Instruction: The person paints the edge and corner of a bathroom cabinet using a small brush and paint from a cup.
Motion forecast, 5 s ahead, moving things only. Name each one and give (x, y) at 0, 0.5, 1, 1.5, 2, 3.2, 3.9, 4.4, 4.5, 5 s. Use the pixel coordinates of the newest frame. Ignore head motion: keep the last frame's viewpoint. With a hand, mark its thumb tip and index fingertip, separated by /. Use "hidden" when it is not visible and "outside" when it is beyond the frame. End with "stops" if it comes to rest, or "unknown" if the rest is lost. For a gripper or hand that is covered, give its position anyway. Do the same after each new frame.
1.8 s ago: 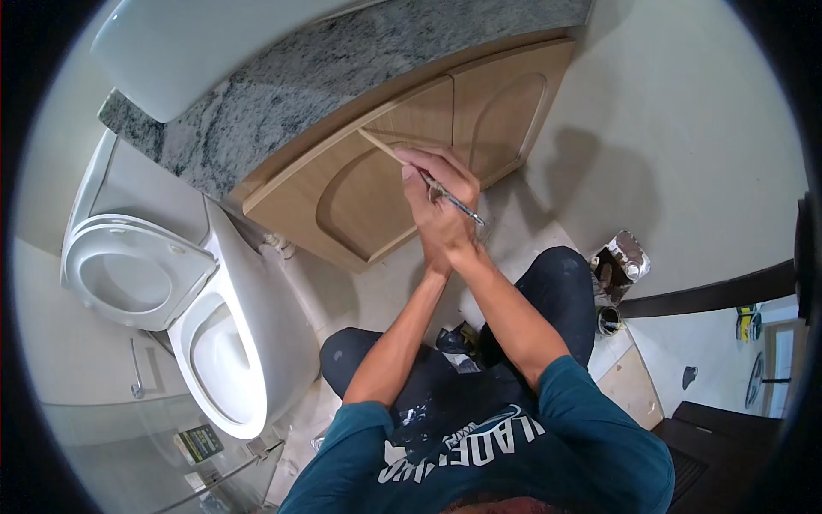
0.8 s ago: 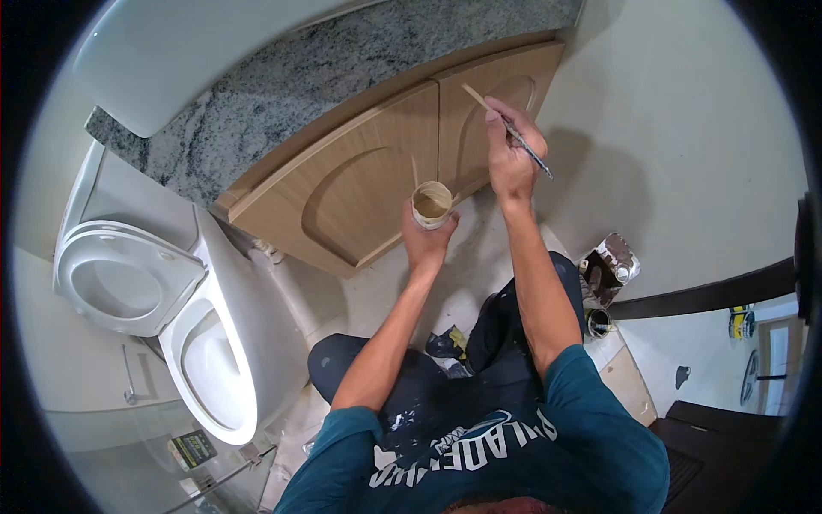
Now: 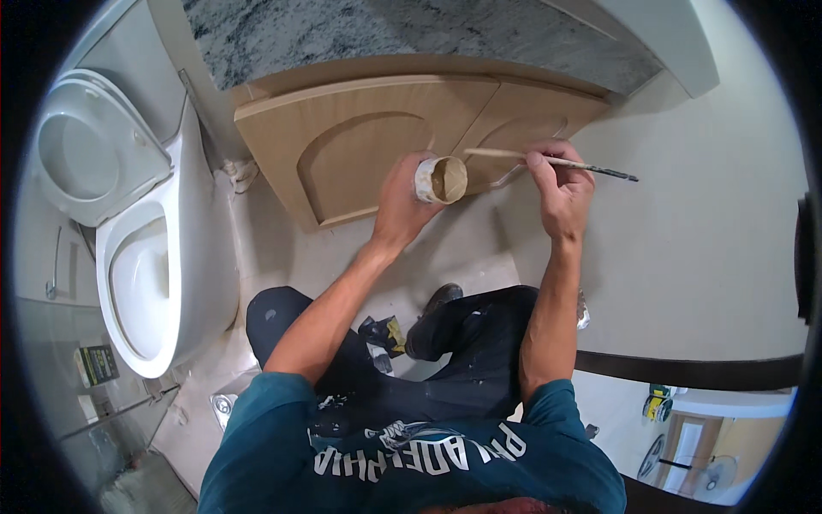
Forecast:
thin paintbrush: (552, 161) (512, 179) (508, 183) (507, 182) (513, 184) (573, 118) (569, 126) (572, 128) stops
right hand: (528, 158)/(526, 153) (490, 187)/(493, 182) (485, 193)/(488, 184) (484, 194)/(489, 181) (488, 195)/(494, 181) (560, 103)/(559, 103) (545, 108)/(545, 104) stops

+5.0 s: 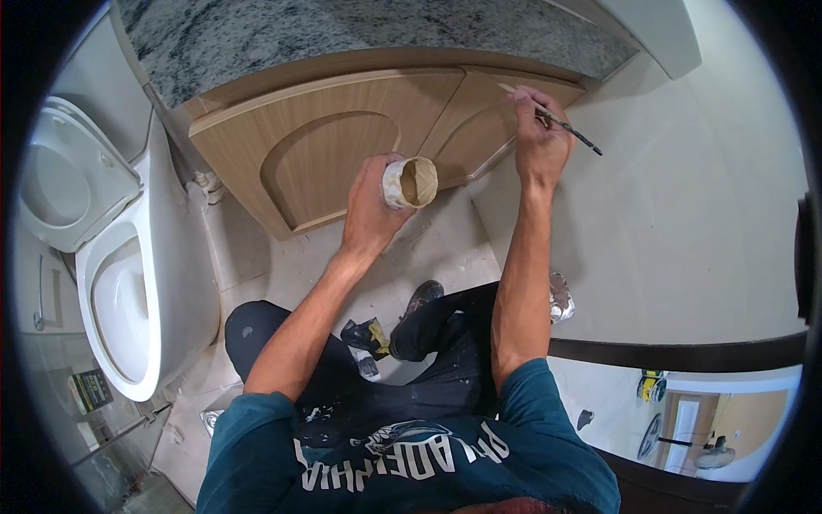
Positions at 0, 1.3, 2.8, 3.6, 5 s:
thin paintbrush: (551, 117) (546, 118) (530, 137) (520, 140) (522, 138)
small white cup of beige paint: (410, 182) (404, 185) (389, 179) (388, 178) hidden
right hand: (520, 93)/(519, 92) (517, 93)/(517, 90) (520, 115)/(518, 104) (511, 118)/(510, 105) (509, 117)/(509, 105)

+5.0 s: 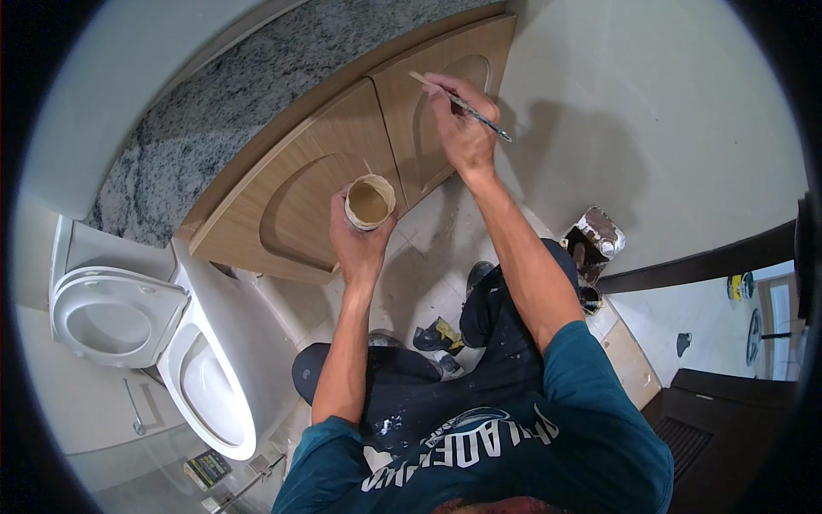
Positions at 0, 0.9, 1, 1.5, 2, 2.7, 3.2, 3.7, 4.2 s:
thin paintbrush: (461, 103) (444, 112) (449, 112) (459, 99) (480, 11) (412, 25) (395, 52) (385, 60) (388, 56)
right hand: (436, 91)/(431, 79) (421, 98)/(418, 87) (421, 98)/(418, 87) (434, 87)/(434, 78) (443, 25)/(449, 26) (412, 37)/(407, 28) (406, 39)/(403, 31) (386, 45)/(388, 33) (397, 43)/(404, 32)

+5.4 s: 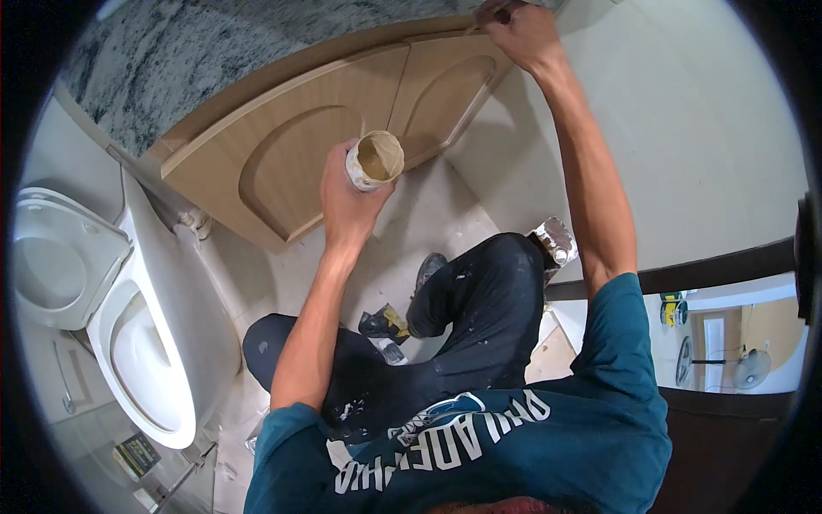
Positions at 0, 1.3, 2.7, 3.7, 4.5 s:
thin paintbrush: (498, 8) (482, 15) (485, 11) (478, 13) (516, 14)
right hand: (492, 23)/(492, 19) (484, 23)/(488, 18) (479, 24)/(481, 17) (470, 21)/(473, 13) (507, 28)/(516, 26)

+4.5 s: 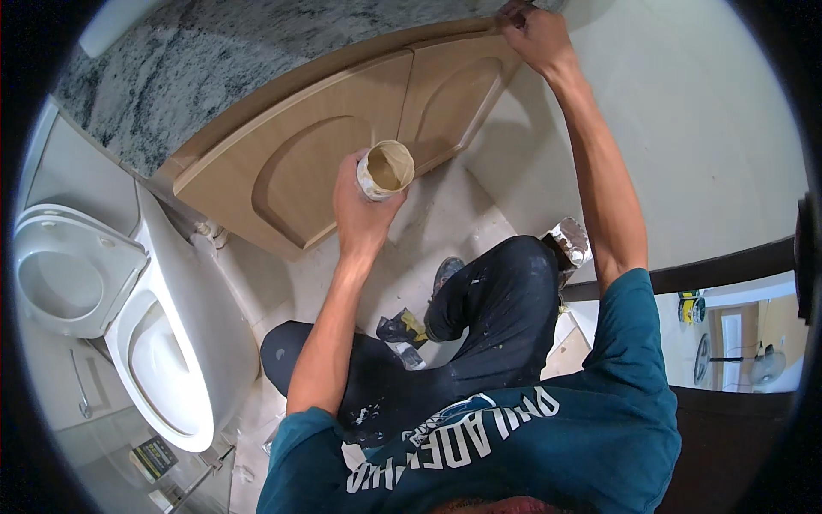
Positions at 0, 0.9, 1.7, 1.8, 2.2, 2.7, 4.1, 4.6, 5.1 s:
thin paintbrush: (514, 12) (498, 15) (493, 13) (493, 13) (493, 15) (500, 14) (505, 21) (504, 24) (497, 22)
small white cup of beige paint: (385, 170) (381, 172) (382, 172) (381, 172) (382, 171) (383, 173) (364, 167) stops
right hand: (505, 27)/(515, 24) (499, 23)/(506, 23) (488, 20)/(492, 18) (491, 21)/(497, 20) (490, 22)/(501, 23) (488, 23)/(503, 29) (509, 21)/(509, 17) (508, 26)/(519, 27) (505, 24)/(517, 26)

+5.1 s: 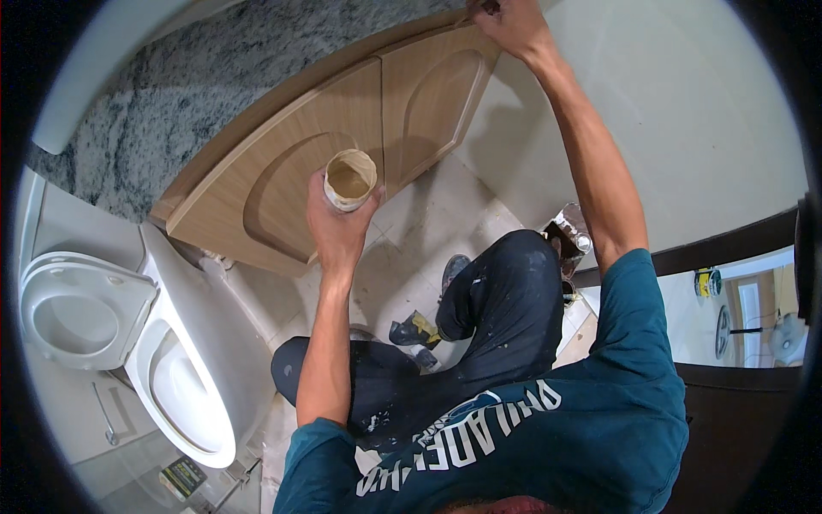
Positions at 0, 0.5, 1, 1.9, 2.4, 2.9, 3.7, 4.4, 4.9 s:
thin paintbrush: (473, 12) (478, 10) (484, 9) (483, 11) (484, 11) (477, 11) (485, 6) (477, 10) (500, 8)
right hand: (480, 13)/(494, 14) (481, 13)/(498, 16) (481, 12)/(497, 15) (481, 16)/(499, 18) (480, 18)/(497, 21) (476, 20)/(495, 21) (479, 20)/(497, 22) (476, 17)/(494, 22) (500, 9)/(511, 11)

